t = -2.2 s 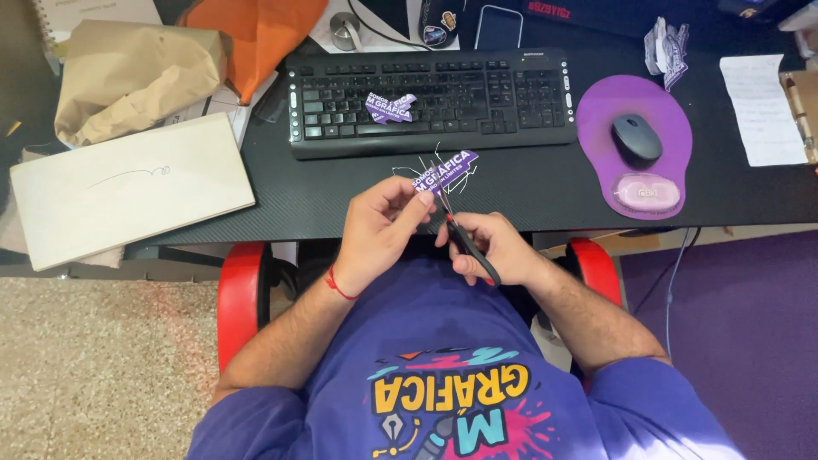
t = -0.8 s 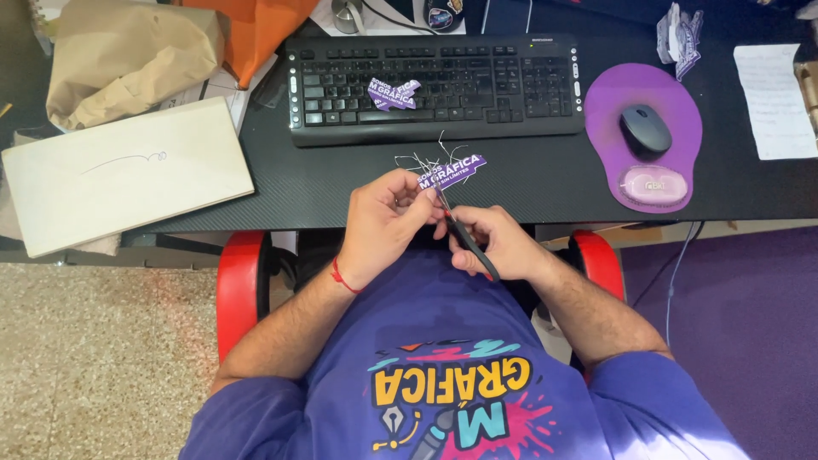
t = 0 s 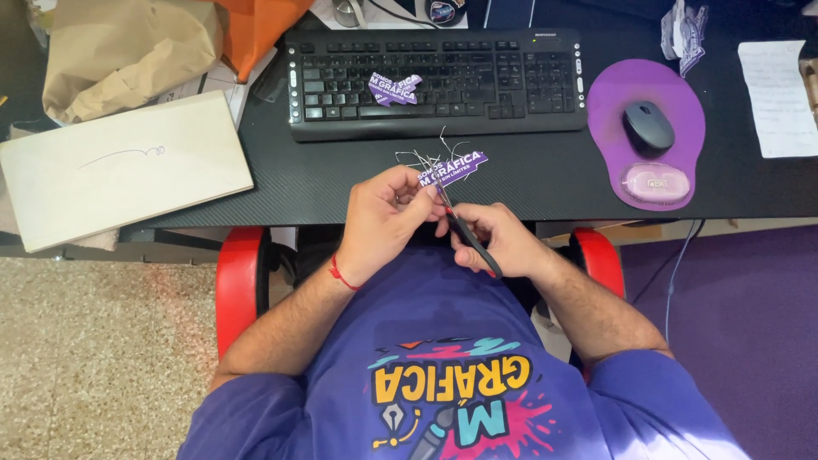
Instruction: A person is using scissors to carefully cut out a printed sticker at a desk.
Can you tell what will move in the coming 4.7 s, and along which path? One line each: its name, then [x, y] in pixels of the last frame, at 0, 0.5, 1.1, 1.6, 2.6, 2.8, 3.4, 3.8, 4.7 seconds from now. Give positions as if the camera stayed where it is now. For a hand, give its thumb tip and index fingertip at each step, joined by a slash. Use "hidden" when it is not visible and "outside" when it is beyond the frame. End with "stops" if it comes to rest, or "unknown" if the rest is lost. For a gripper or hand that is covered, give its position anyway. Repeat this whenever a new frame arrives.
left hand: [431, 189]/[435, 193] [432, 187]/[435, 193] [442, 194]/[444, 201] [442, 194]/[444, 202] [432, 184]/[434, 184] [433, 187]/[435, 189] [448, 194]/[445, 206] stops
right hand: [450, 260]/[445, 240] [445, 259]/[444, 242] [452, 264]/[450, 247] [449, 262]/[446, 243] [451, 265]/[444, 240] [456, 265]/[441, 237] [450, 256]/[442, 227] [443, 248]/[445, 227] [440, 245]/[446, 230]

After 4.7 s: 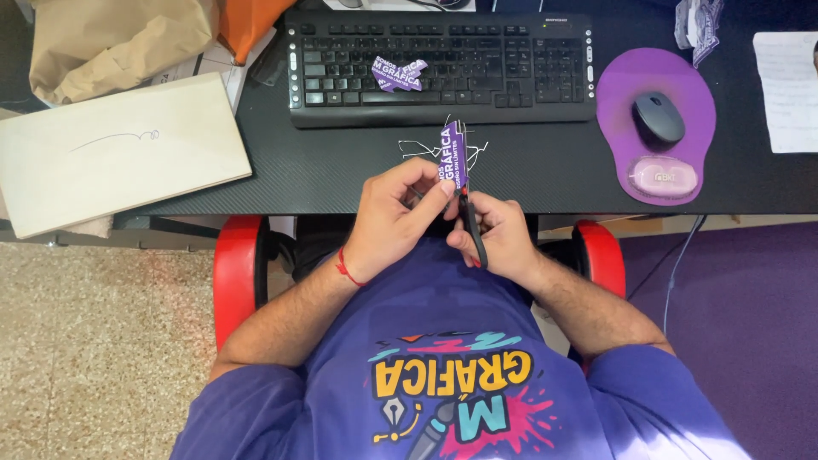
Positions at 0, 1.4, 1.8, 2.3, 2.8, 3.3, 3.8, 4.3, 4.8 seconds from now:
black and red scissors: [465, 194] [486, 192] [486, 192] [484, 190] [477, 194] [471, 198] [464, 210] stops
purple printed sticker: [451, 157] [471, 178] [470, 179] [461, 170] [452, 167] [446, 167] [433, 191] stops
left hand: [457, 183]/[451, 194] [462, 204]/[456, 211] [462, 205]/[458, 211] [436, 181]/[438, 187] [420, 167]/[421, 176] [415, 161]/[415, 170] [444, 184]/[445, 175] stops
right hand: [443, 237]/[449, 222] [461, 234]/[462, 223] [460, 232]/[462, 223] [462, 237]/[459, 215] [455, 243]/[456, 220] [451, 248]/[453, 226] [453, 265]/[444, 234] stops

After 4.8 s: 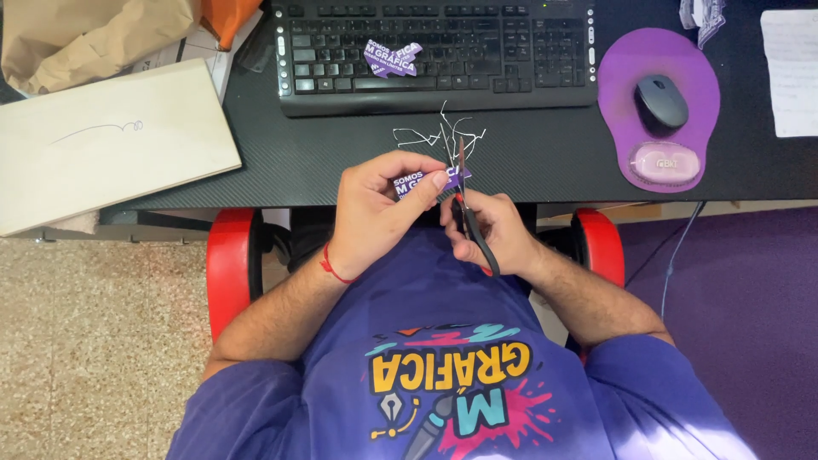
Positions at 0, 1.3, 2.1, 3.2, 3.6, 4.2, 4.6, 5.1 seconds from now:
black and red scissors: [460, 201] [464, 195] [464, 192] [455, 178] [456, 177] [455, 178] [456, 178] [463, 173]
purple printed sticker: [428, 183] [455, 200] [455, 197] [430, 179] stops
left hand: [441, 175]/[443, 165] [449, 178]/[448, 178] [446, 174]/[445, 174] [435, 159]/[440, 143] stops
right hand: [449, 255]/[443, 226] [447, 239]/[452, 224] [439, 240]/[447, 229] [440, 224]/[439, 199] [440, 222]/[439, 205] [439, 222]/[442, 206] [440, 222]/[444, 208] [447, 220]/[450, 198]

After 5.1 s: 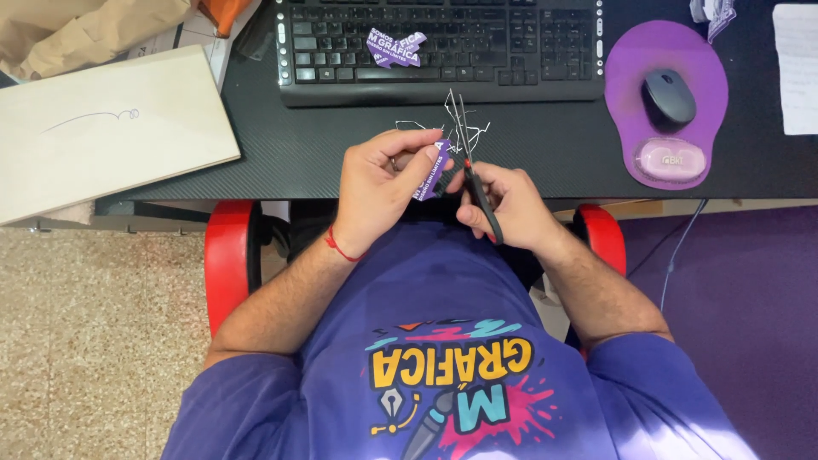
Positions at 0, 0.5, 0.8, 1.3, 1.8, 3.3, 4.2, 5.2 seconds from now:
black and red scissors: [468, 166] [498, 151] [515, 141] [514, 142] [526, 131] [526, 130] [532, 111] [501, 165]
purple printed sticker: [431, 170] [387, 88] [399, 29] [401, 28] [402, 28] [402, 36] stops
purple printed sticker: [394, 50] [394, 50] [394, 50] [394, 50] [394, 50] [398, 48] [472, 150] [438, 130]
left hand: [437, 150]/[442, 132] [384, 70]/[388, 58] [394, 22]/[395, 14] outside [378, 14]/[380, 13] [394, 56]/[386, 67] [483, 178]/[482, 172] [466, 142]/[454, 114]
right hand: [451, 214]/[453, 192] [488, 195]/[503, 143] [503, 186]/[516, 128] [503, 186]/[515, 132] [513, 180]/[528, 123] [511, 180]/[528, 121] [482, 165]/[486, 134] [459, 218]/[463, 173]

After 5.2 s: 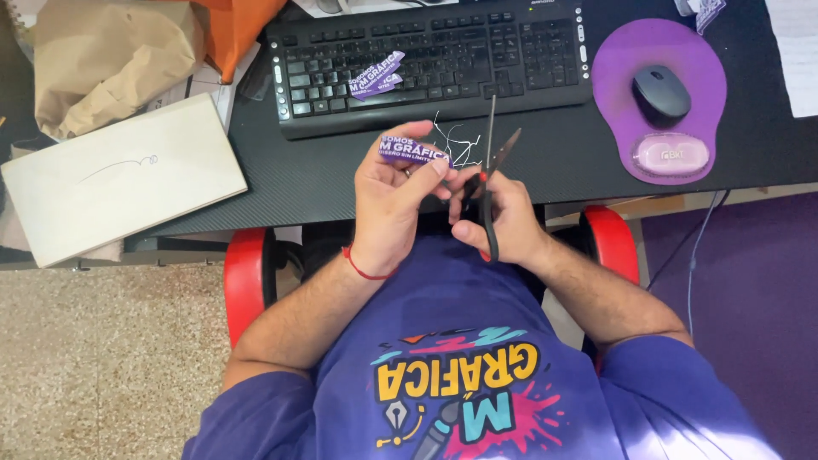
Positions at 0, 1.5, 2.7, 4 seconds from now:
black and red scissors: [484, 178] [469, 184] [458, 191] [473, 179]
purple printed sticker: [414, 152] [436, 178] [406, 158] [400, 157]
left hand: [445, 160]/[433, 135] [458, 170]/[447, 170] [434, 160]/[424, 139] [427, 154]/[419, 141]
right hand: [447, 232]/[451, 188] [441, 231]/[448, 205] [442, 240]/[445, 216] [459, 230]/[456, 200]

